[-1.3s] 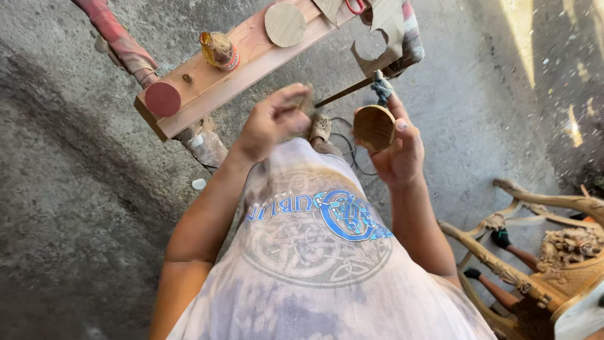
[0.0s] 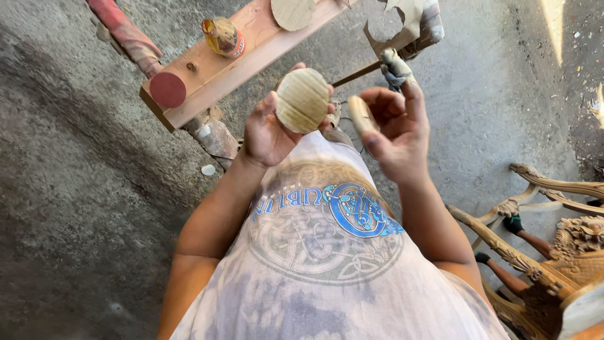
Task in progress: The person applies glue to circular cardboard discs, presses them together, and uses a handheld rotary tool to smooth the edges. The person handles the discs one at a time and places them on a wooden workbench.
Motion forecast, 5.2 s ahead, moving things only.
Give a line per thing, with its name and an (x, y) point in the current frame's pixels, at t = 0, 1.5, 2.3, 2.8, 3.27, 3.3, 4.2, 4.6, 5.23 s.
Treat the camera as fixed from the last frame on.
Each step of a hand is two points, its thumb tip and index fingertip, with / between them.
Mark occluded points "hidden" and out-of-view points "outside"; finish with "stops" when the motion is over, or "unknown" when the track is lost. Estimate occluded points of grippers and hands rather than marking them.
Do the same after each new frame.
round wooden sanding pad: (362, 117) (319, 110) (321, 110) (333, 117) (329, 115) (329, 116) (330, 74) outside outside
cardboard disc: (302, 100) (300, 105) (320, 103) (331, 101) (328, 103) (329, 105) (326, 66) outside outside
glue bottle with orange label: (224, 38) (224, 38) (224, 38) (224, 38) (224, 38) (224, 38) (224, 38) (224, 38) (321, 4)
left hand: (267, 93)/(303, 67) (280, 102)/(317, 72) (281, 89)/(325, 81) (317, 117)/(326, 106) (315, 117)/(320, 105) (315, 118)/(320, 106) (326, 48)/(328, 44) (238, 59)/(218, 62) (308, 9)/outside
right hand: (368, 131)/(396, 69) (301, 136)/(331, 88) (335, 127)/(364, 69) (343, 125)/(361, 73) (332, 122)/(348, 76) (331, 122)/(346, 77) (330, 63)/(328, 26) outside (316, 51)/outside

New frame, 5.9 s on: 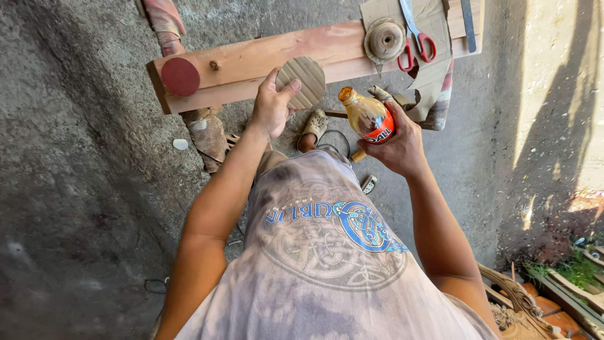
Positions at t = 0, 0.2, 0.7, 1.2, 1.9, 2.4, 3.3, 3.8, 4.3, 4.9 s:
cardboard disc: (301, 83) (271, 72) (269, 94) (301, 125) (295, 116) (301, 115) (306, 113) (301, 109) (305, 113) (307, 111)
glue bottle with orange label: (368, 116) (357, 112) (350, 138) (344, 142) (341, 134) (348, 132) (347, 123) (347, 132) (346, 127) (343, 133)
left hand: (305, 72)/(302, 55) (268, 56)/(259, 44) (264, 76)/(270, 67) (284, 115)/(307, 103) (270, 101)/(297, 78) (273, 102)/(306, 85) (280, 95)/(315, 83) (275, 96)/(307, 78) (301, 103)/(321, 82) (296, 104)/(317, 85)
right hand: (361, 143)/(384, 98) (348, 143)/(370, 99) (341, 163)/(364, 119) (376, 149)/(365, 103) (373, 138)/(364, 94) (380, 141)/(372, 94) (366, 142)/(367, 94) (354, 155)/(360, 107) (344, 158)/(363, 108) (340, 164)/(358, 117)

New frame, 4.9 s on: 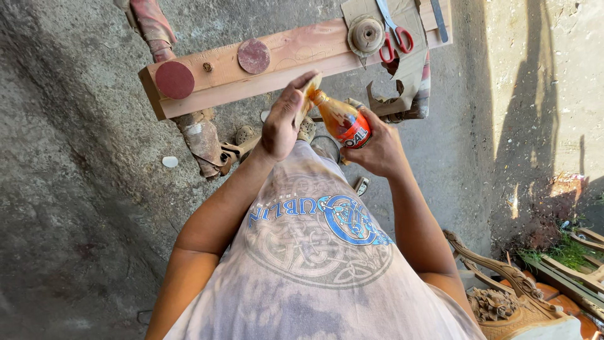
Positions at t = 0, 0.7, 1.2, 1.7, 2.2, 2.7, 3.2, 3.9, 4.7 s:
round wooden sanding pad: (367, 35) (367, 35) (367, 35) (367, 35) (361, 36) (351, 100) (316, 124) (312, 137) (340, 162)
cardboard disc: (365, 37) (365, 37) (365, 37) (365, 37) (355, 37) (343, 98) (308, 122) (303, 135) (331, 159)
cardboard disc: (307, 100) (316, 101) (266, 107) (266, 127) (290, 114) (307, 117) (299, 129) (292, 149) (315, 161)
glue bottle with orange label: (343, 121) (340, 133) (352, 77) (302, 50) (290, 52) stops
left hand: (297, 91)/(314, 74) (319, 123)/(326, 89) (246, 86)/(273, 82) (250, 108)/(274, 106) (267, 94)/(299, 95) (283, 97)/(313, 98) (295, 113)/(317, 115) (287, 126)/(310, 128) (317, 144)/(337, 146)
right hand: (342, 151)/(355, 104) (338, 164)/(336, 124) (323, 104)/(333, 59) (278, 58)/(298, 9) (349, 43)/outside (340, 117)/(357, 75) (311, 143)/(322, 105) (304, 151)/(336, 117) (323, 174)/(357, 137)

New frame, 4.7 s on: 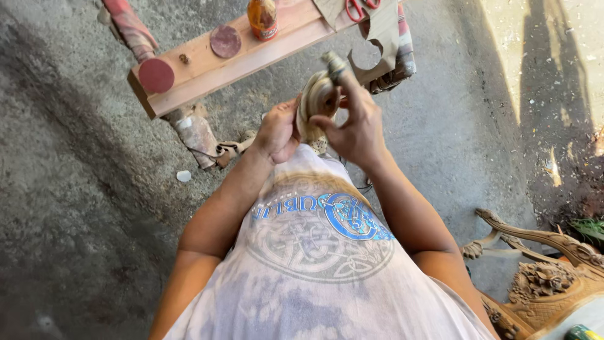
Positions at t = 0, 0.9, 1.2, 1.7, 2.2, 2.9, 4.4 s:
round wooden sanding pad: (325, 101) (321, 106) (317, 110) (320, 101) (323, 95) (320, 90) (331, 75)
cardboard disc: (313, 98) (311, 105) (309, 108) (311, 98) (313, 93) (310, 87) (319, 69)
right hand: (311, 122)/(337, 67) (317, 124)/(334, 74) (317, 124)/(331, 75) (314, 116)/(337, 65) (310, 111)/(340, 55) (305, 110)/(337, 51) (313, 104)/(336, 52)

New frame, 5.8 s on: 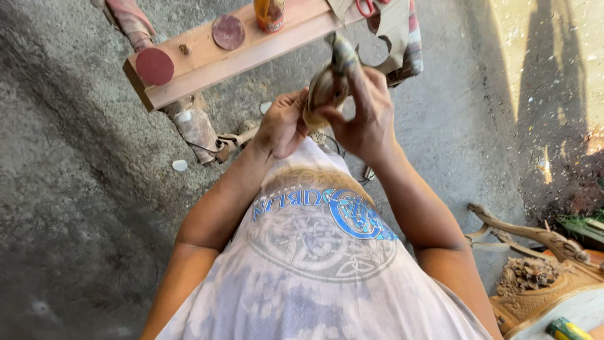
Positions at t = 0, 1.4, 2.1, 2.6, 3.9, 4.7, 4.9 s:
round wooden sanding pad: (328, 92) (340, 76) (331, 93) (337, 76) (353, 87) (325, 106) (335, 83)
cardboard disc: (317, 88) (328, 71) (319, 87) (326, 73) (351, 83) (326, 85) (328, 82)
cardboard disc: (311, 113) (323, 108) (312, 100) (312, 89) (346, 85) (313, 106) (318, 94)
left hand: (305, 91)/(324, 91) (311, 91)/(329, 89) (309, 92)/(330, 92) (304, 88)/(321, 80) (341, 103)/(349, 71) (308, 88)/(330, 87) (313, 74)/(329, 62)
right hand: (319, 110)/(348, 55) (324, 108)/(351, 54) (318, 108)/(349, 49) (321, 101)/(350, 49) (346, 108)/(381, 59) (328, 131)/(324, 112) (334, 104)/(344, 63)

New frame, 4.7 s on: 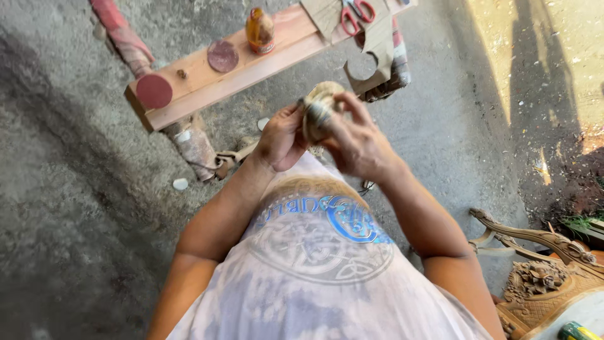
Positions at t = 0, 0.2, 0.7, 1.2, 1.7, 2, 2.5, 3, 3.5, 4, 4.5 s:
round wooden sanding pad: (322, 118) (330, 96) (283, 80) (264, 90) (255, 115) (256, 129) (269, 105) (281, 112) (296, 108) hidden hidden
cardboard disc: (322, 97) (323, 95) (280, 81) (261, 91) (243, 115) (244, 127) (259, 105) (271, 110) (287, 106) (337, 104) (358, 143)
cardboard disc: (310, 118) (315, 106) (279, 82) (258, 96) (249, 123) (250, 131) (260, 111) (270, 117) (283, 119) (298, 108) (301, 131)
left hand: (305, 102)/(325, 99) (309, 88)/(323, 76) (271, 72)/(273, 42) (246, 86)/(250, 59) (238, 114)/(252, 99) (243, 111)/(263, 104) (250, 101)/(273, 99) (263, 106)/(284, 97) (278, 99)/(299, 95) (307, 149)/(312, 106) (308, 176)/(322, 126)
right hand: (326, 141)/(321, 123) (330, 116)/(338, 76) (291, 94)/(288, 44) (267, 100)/(264, 57) (271, 133)/(253, 95) (269, 141)/(241, 105) (268, 130)/(273, 75) (288, 132)/(275, 92) (297, 128)/(301, 80) (356, 112)/(346, 65) (383, 154)/(381, 89)

